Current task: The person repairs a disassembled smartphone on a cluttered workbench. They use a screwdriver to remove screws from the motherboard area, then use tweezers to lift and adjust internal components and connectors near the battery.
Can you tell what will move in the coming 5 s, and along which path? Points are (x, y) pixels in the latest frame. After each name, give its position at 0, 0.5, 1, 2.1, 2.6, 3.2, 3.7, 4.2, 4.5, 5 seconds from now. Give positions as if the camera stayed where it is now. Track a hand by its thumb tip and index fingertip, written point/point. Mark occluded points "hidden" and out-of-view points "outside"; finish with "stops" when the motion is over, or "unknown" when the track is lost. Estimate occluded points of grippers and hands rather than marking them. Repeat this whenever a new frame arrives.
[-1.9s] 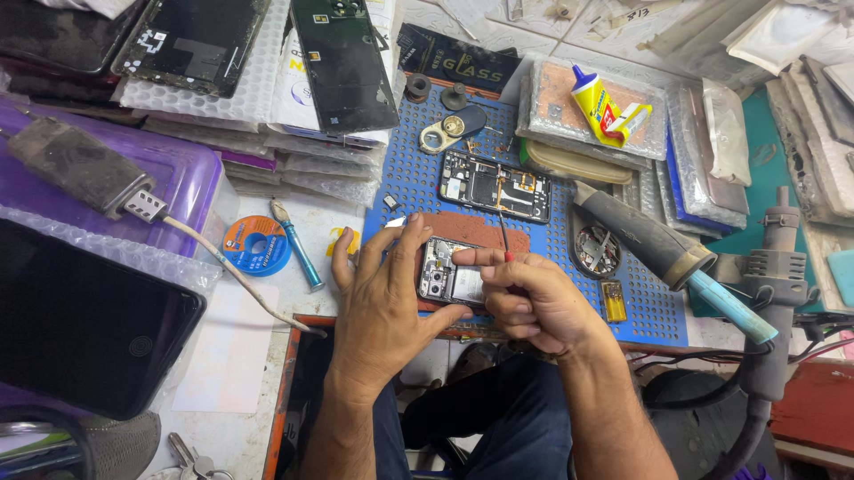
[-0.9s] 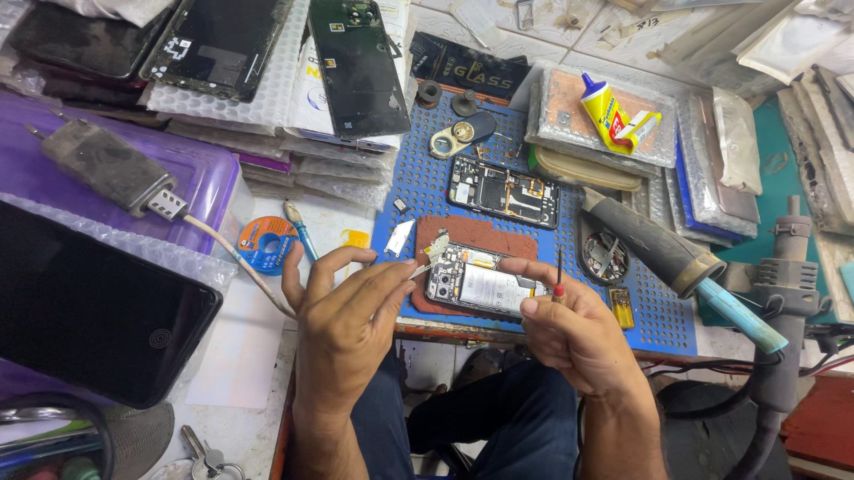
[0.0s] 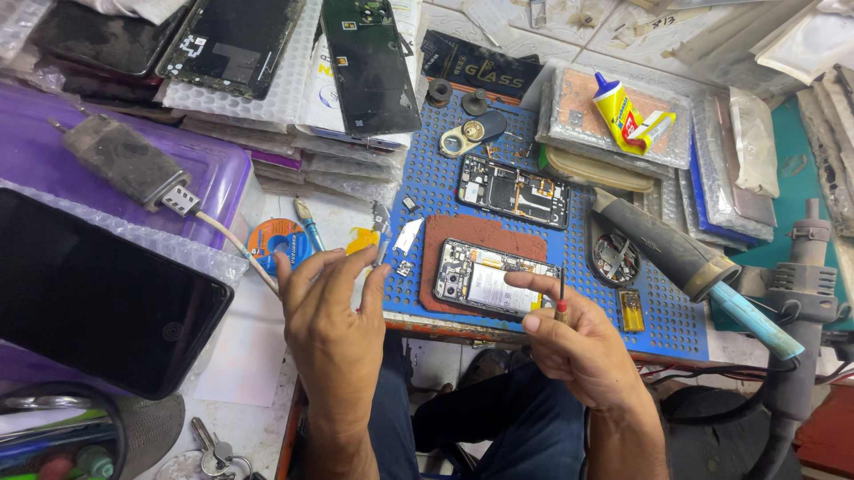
red-handled screwdriver: (562, 309) (558, 312) (622, 288) (534, 276) (488, 251) (512, 228) (496, 266) (493, 253) stops
small metal bracket with white strip: (379, 221) (357, 238) (361, 230) stops
left hand: (388, 271)/(373, 253) (359, 272)/(344, 250) (384, 274)/(372, 246) (477, 319)/(438, 225) (476, 319)/(435, 225) (476, 316)/(424, 218) stops
right hand: (531, 320)/(512, 282) (528, 322)/(511, 285) (626, 303)/(608, 275) (500, 284)/(501, 280) (473, 273)/(476, 259) (482, 242)/(481, 248) (475, 282)/(475, 261) (466, 273)/(471, 260) stops

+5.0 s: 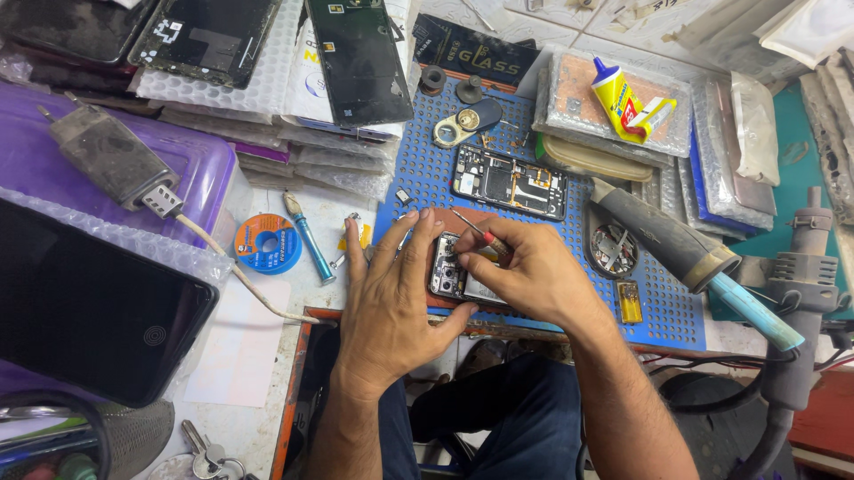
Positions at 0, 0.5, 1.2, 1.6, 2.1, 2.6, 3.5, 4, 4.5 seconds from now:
red-handled screwdriver: (494, 243) (497, 230) (489, 236) (517, 229) (489, 238) (489, 238) (492, 235) (485, 239) (480, 232)
left hand: (473, 312)/(424, 210) (474, 313)/(425, 211) (474, 314)/(469, 247) (476, 311)/(450, 246) stops
right hand: (463, 260)/(465, 249) (455, 257)/(461, 239) (480, 250)/(480, 216) (495, 252)/(498, 229) (470, 264)/(475, 254) (470, 262)/(474, 253) (474, 260)/(474, 249) (468, 261)/(469, 245) (468, 256)/(472, 247)

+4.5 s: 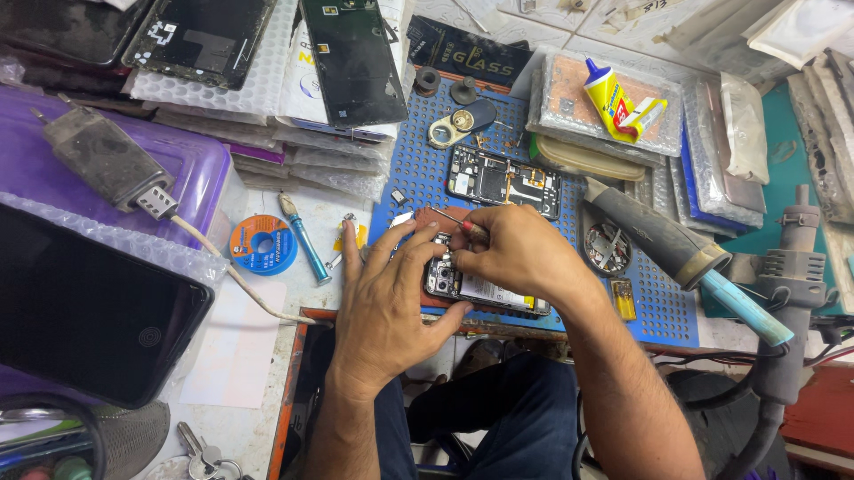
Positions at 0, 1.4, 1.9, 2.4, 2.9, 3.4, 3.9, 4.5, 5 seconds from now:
red-handled screwdriver: (474, 231) hidden hidden hidden hidden hidden hidden (485, 261) (490, 246)
right hand: (462, 255)/(466, 246) (464, 276)/(450, 268) (467, 275)/(459, 271) (465, 271)/(469, 270) (463, 274)/(446, 267) (477, 281)/(451, 289) (465, 283)/(457, 285) (484, 273)/(475, 262) (472, 273)/(454, 265)

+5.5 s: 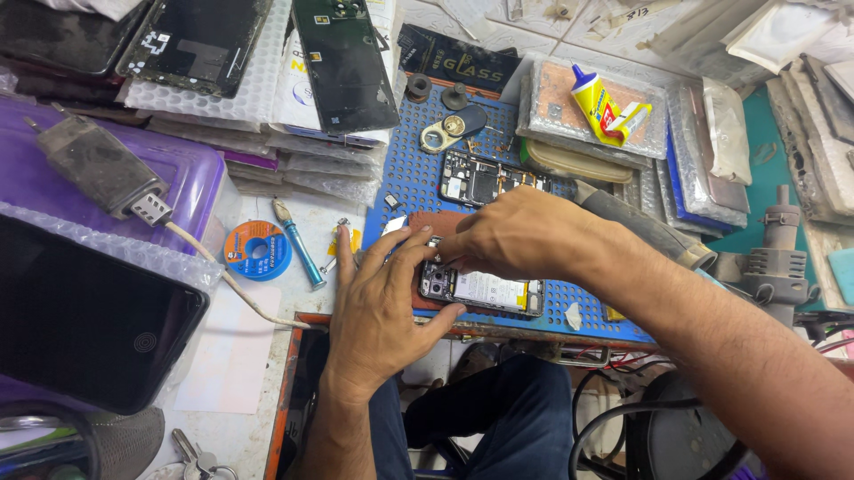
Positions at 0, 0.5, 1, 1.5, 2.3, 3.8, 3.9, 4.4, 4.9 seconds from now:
red-handled screwdriver: (487, 231) (493, 215) (482, 225) (478, 233) (480, 236) (472, 240) (471, 238) (477, 243) (471, 247)
right hand: (460, 266)/(451, 259) (489, 232)/(484, 210) (472, 238)/(464, 227) (465, 261)/(454, 247) (464, 267)/(447, 257) (459, 272)/(444, 268) (459, 272)/(440, 266) (468, 267)/(455, 253) (455, 269)/(449, 245)

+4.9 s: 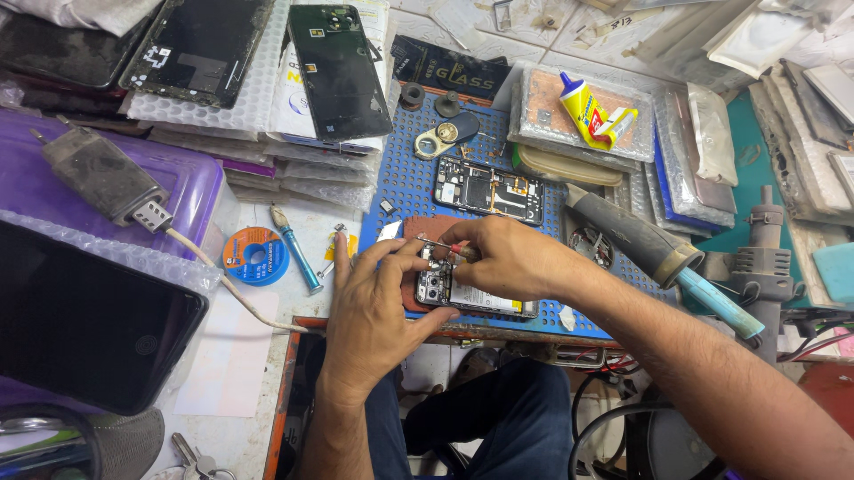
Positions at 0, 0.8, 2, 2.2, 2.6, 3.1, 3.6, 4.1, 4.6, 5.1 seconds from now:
red-handled screwdriver: (464, 251) (470, 183) (479, 251) (478, 251) (517, 243) (539, 245) (611, 298) (604, 320) (530, 280) (507, 272)
left hand: (457, 315)/(421, 257) (456, 316)/(423, 246) (452, 314)/(426, 266) (452, 314)/(426, 266) (455, 313)/(428, 261) (454, 314)/(425, 262) (458, 316)/(427, 259) (459, 317)/(430, 279) stops
right hand: (448, 272)/(443, 249) (481, 201)/(467, 167) (484, 264)/(526, 248) (482, 262)/(522, 246) (513, 253)/(506, 206) (549, 254)/(585, 206) (616, 306)/(659, 290) (613, 330)/(659, 324) (552, 294)/(586, 275) (524, 283)/(554, 267)

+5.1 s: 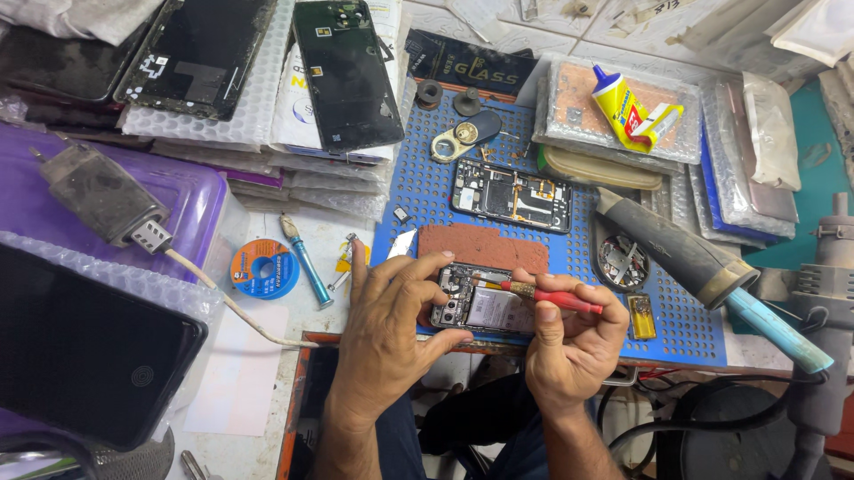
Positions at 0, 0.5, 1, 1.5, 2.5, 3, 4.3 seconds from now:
red-handled screwdriver: (526, 291) (520, 292) (521, 293) (519, 288) (518, 286) (513, 285) (524, 308)
left hand: (469, 337)/(439, 298) (474, 336)/(445, 295) (476, 337)/(446, 292) (474, 339)/(443, 293) (474, 337)/(444, 292) (474, 337)/(444, 292) (474, 338)/(440, 267)
right hand: (545, 304)/(579, 288) (538, 308)/(570, 292) (538, 309)/(574, 292) (536, 302)/(593, 293) (533, 302)/(590, 288) (525, 300)/(584, 285) (537, 324)/(604, 314)

